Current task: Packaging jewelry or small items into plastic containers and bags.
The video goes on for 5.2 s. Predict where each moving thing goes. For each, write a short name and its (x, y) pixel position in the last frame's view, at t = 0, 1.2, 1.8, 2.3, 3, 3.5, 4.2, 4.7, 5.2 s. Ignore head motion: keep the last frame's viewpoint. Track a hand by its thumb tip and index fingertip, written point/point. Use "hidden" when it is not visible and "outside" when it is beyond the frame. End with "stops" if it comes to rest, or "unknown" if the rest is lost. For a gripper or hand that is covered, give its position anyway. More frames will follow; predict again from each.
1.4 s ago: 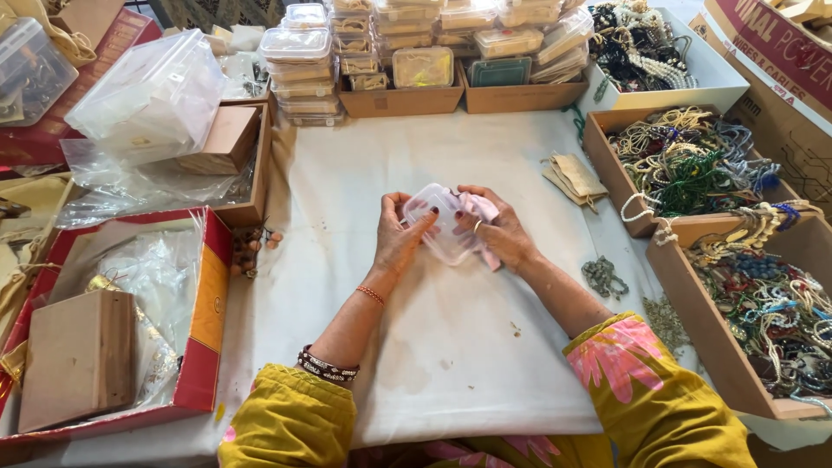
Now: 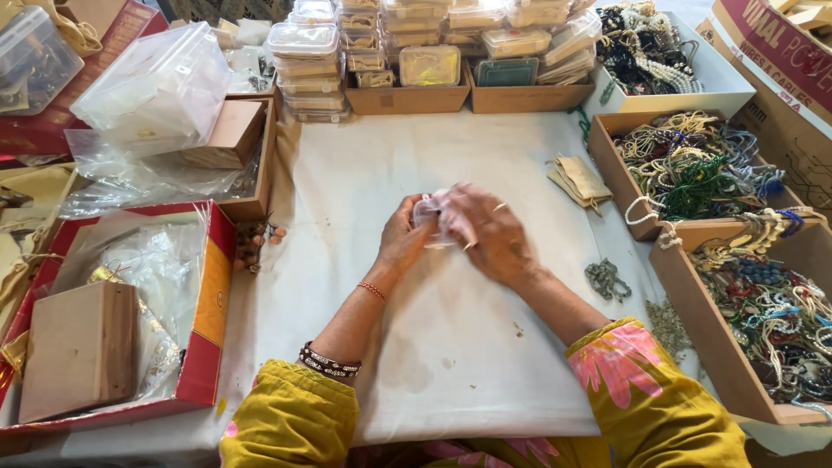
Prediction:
small clear plastic container with hinged lid: (435, 221) (448, 212) (439, 191) (432, 197) (464, 236) (470, 247) (475, 214) (451, 217) (431, 204)
pink cloth: (456, 216) (522, 190) (522, 190) (522, 190) (522, 190) (522, 190) (522, 190) (522, 190) (507, 193)
left hand: (434, 210)/(426, 196) (445, 233)/(426, 179) (417, 193)/(398, 183) (396, 188)/(410, 187) (440, 211)/(453, 229) (446, 219)/(458, 224) (436, 204)/(450, 199) (424, 198)/(429, 196) (392, 187)/(407, 198)
right hand: (458, 223)/(457, 191) (465, 213)/(473, 189) (479, 203)/(489, 181) (462, 221)/(472, 213) (471, 223)/(477, 200) (469, 221)/(465, 203) (486, 207)/(491, 188) (485, 203)/(485, 197) (486, 218)/(483, 191)

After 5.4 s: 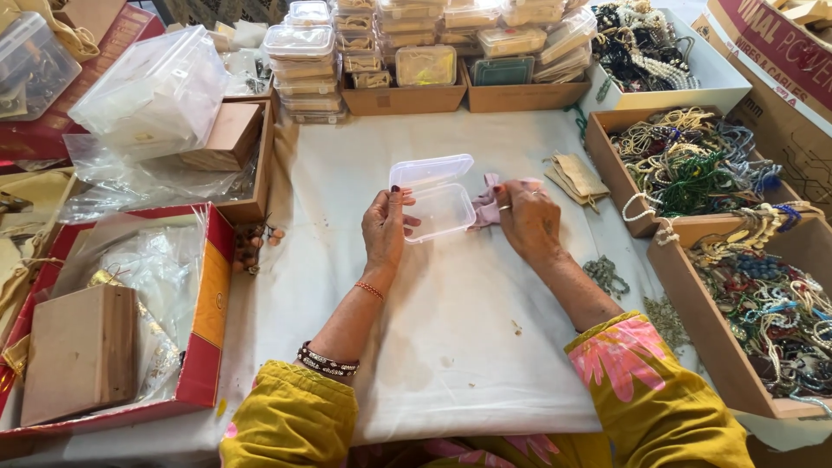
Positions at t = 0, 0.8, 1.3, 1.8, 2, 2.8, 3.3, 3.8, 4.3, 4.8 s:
small clear plastic container with hinged lid: (434, 204) (433, 203) (433, 215) (434, 212) (442, 218) (450, 236) (446, 230) (448, 229) (443, 233) (460, 231)
pink cloth: (494, 203) (517, 195) stops
bunch of small beige pouches: (576, 179) (567, 171) (567, 169) (471, 193) (450, 223) (450, 247) (439, 255) (440, 258) (442, 238) (443, 233)
left hand: (396, 187)/(411, 196) (396, 188)/(409, 191) (405, 192)/(396, 197) (398, 189)/(407, 197) (408, 195)/(422, 200) (446, 235)/(442, 203) (433, 212)/(443, 210) (430, 209)/(439, 209) (409, 196)/(423, 199) (461, 265)/(468, 238)
right hand: (497, 198)/(500, 194) (550, 185)/(564, 168) (577, 186)/(574, 159) (505, 190)/(497, 177) (477, 216)/(462, 207) (468, 225)/(461, 214) (443, 250)/(434, 233) (443, 251)/(438, 240) (479, 203)/(481, 181) (474, 205)/(471, 198)

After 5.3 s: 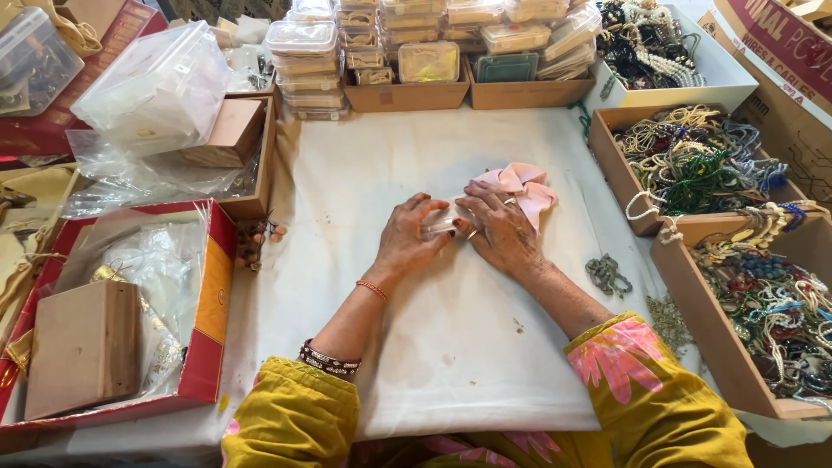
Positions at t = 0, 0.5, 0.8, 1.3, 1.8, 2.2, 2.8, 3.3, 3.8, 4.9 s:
small clear plastic container with hinged lid: (450, 221) (442, 221) (447, 219) (447, 220) (449, 218) (447, 218) (446, 215) (438, 213) (365, 178) (324, 149)
bunch of small beige pouches: (446, 225) (439, 229) (446, 228) (446, 227) (448, 226) (446, 226) (445, 221) (438, 214) (366, 178) (324, 150)
left hand: (449, 237)/(443, 206) (433, 204)/(434, 195) (441, 210)/(444, 198) (437, 205)/(445, 199) (437, 207)/(441, 192) (440, 207)/(442, 196) (428, 202)/(426, 184) (415, 196)/(415, 196) (363, 190)/(359, 175) (380, 192)/(352, 163)
right hand: (463, 221)/(462, 199) (454, 225)/(454, 196) (459, 220)/(462, 188) (458, 218)/(462, 192) (460, 219)/(463, 190) (460, 216)/(467, 189) (459, 217)/(467, 192) (451, 226)/(457, 198) (458, 229)/(460, 213) (456, 230)/(458, 216)

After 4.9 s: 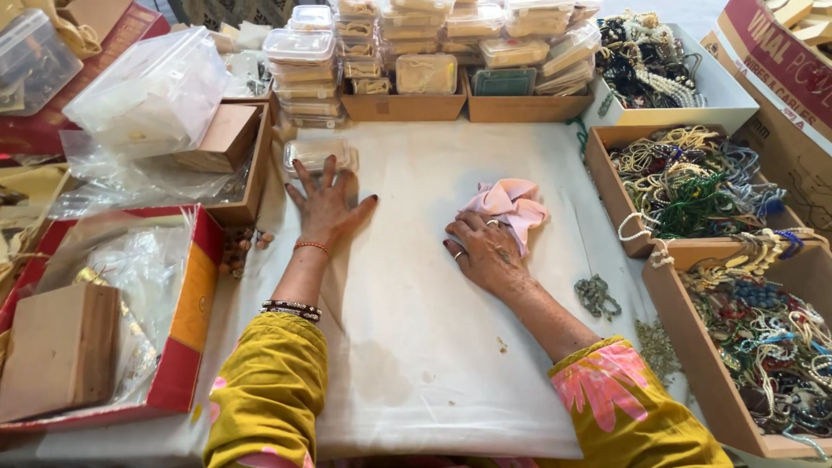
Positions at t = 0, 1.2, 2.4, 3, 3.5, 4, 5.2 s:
small clear plastic container with hinged lid: (320, 159) (306, 141) stops
pink cloth: (508, 208) (508, 208) (500, 208) (498, 199) (489, 204) (509, 204) (433, 232)
bunch of small beige pouches: (320, 160) (306, 142) stops
grey-green bead necklace: (597, 296) (597, 296) (597, 296) (597, 296) (594, 293) (524, 235) hidden
left hand: (375, 202)/(350, 172) (353, 202)/(343, 179) (384, 236)/(385, 223) (479, 255)/(486, 239) (580, 295)/(585, 276) (509, 202)/(506, 197) (440, 259)/(442, 240)
right hand: (449, 244)/(452, 230) (452, 241)/(455, 232) (486, 222)/(501, 183) (466, 241)/(473, 196) (459, 234)/(471, 200) (468, 231)/(479, 195) (449, 240)/(456, 233)

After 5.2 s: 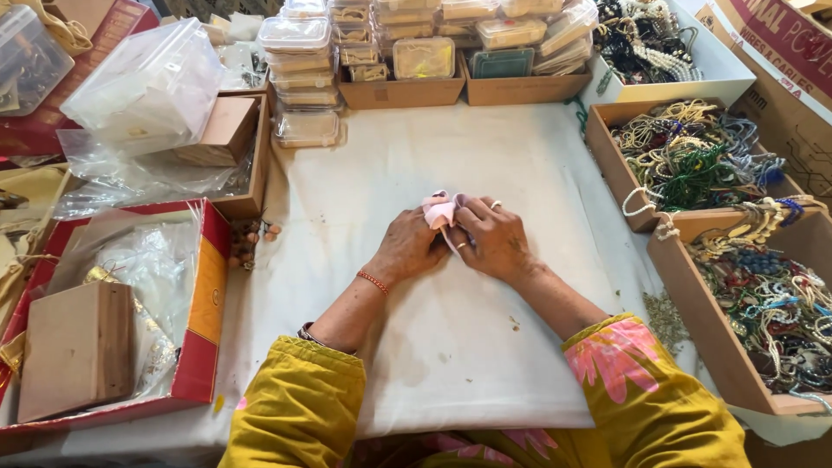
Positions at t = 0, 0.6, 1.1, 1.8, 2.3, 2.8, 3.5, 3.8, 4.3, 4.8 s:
pink cloth: (442, 213) (446, 208) (448, 220) (437, 208) (487, 187) (463, 191) (452, 204) (486, 192) (473, 205) (490, 199)
grey-green bead necklace: hidden (434, 239) (431, 234) (425, 228) (475, 215) (454, 225) (443, 226) (460, 213) (443, 217) (451, 216)
left hand: (448, 241)/(450, 222) (443, 237)/(448, 214) (447, 231)/(446, 213) (438, 234)/(432, 214) (439, 233)/(436, 230) (443, 235)/(436, 227) (438, 230)/(430, 227) (436, 222)/(429, 218) (429, 223)/(424, 218) (436, 224)/(436, 219)
right hand: (458, 221)/(464, 214) (453, 228)/(456, 217) (469, 235)/(435, 212) (449, 232)/(438, 203) (506, 205)/(493, 184) (474, 219)/(466, 204) (460, 230)/(451, 210) (494, 209)/(484, 191) (465, 226)/(462, 210) (478, 211)/(480, 187)

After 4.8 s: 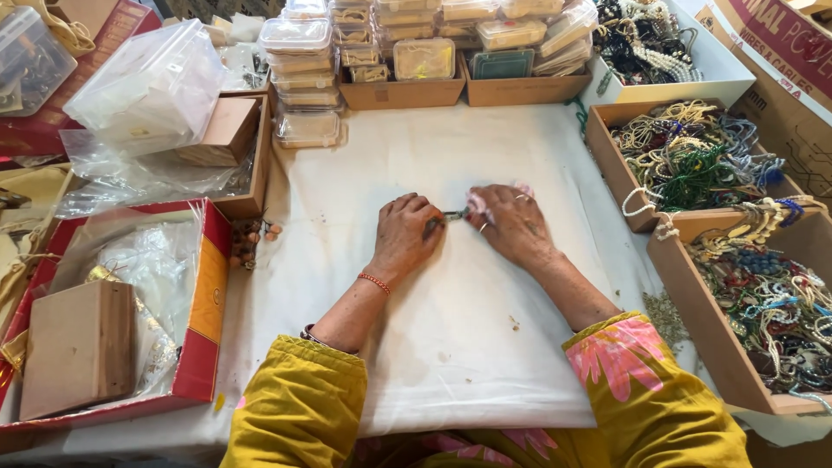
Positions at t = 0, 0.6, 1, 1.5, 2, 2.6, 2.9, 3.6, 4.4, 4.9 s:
pink cloth: (491, 199) (469, 209) (493, 199) (479, 204) (472, 208) (476, 199) (482, 199) (481, 200) (494, 197) (473, 205)
left hand: (438, 225)/(437, 219) (448, 240)/(437, 236) (443, 239)/(437, 230) (442, 233)/(434, 227) stops
right hand: (480, 211)/(481, 187) (462, 224)/(451, 212) (493, 204)/(484, 192) (481, 213)/(469, 204) (462, 225)/(451, 210) (482, 207)/(471, 192) (478, 215)/(465, 203) (480, 218)/(466, 205) (505, 212)/(485, 195) (466, 223)/(456, 208)

